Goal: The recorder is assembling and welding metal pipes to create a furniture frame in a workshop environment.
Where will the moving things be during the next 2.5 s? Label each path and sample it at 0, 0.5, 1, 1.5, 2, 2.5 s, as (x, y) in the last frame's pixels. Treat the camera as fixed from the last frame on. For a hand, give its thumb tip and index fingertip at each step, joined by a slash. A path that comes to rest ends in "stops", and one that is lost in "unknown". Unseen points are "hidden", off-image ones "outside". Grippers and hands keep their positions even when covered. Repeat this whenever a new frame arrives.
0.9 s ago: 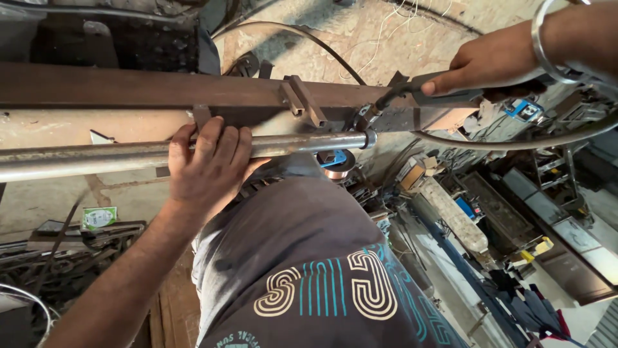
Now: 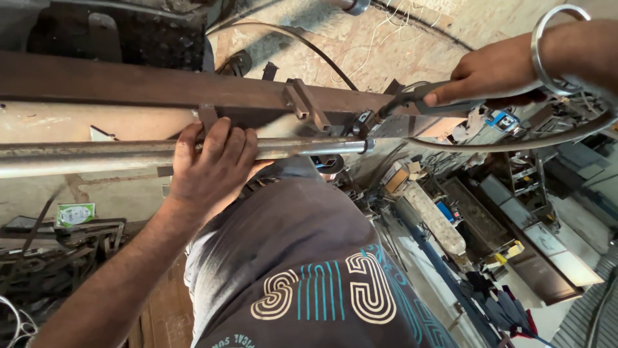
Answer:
black MIG welding torch: (427, 95) (432, 100) (427, 102) (441, 104) (441, 111) (440, 111)
left hand: (265, 150)/(244, 131) (251, 146)/(252, 130) (249, 149)/(248, 132) (252, 146)/(245, 134) (269, 150)/(248, 130) (276, 156)/(255, 128)
right hand: (435, 99)/(484, 102) (440, 104)/(494, 110) (433, 110)/(491, 118) (453, 114)/(499, 119) (449, 120)/(499, 125) (445, 121)/(506, 128)

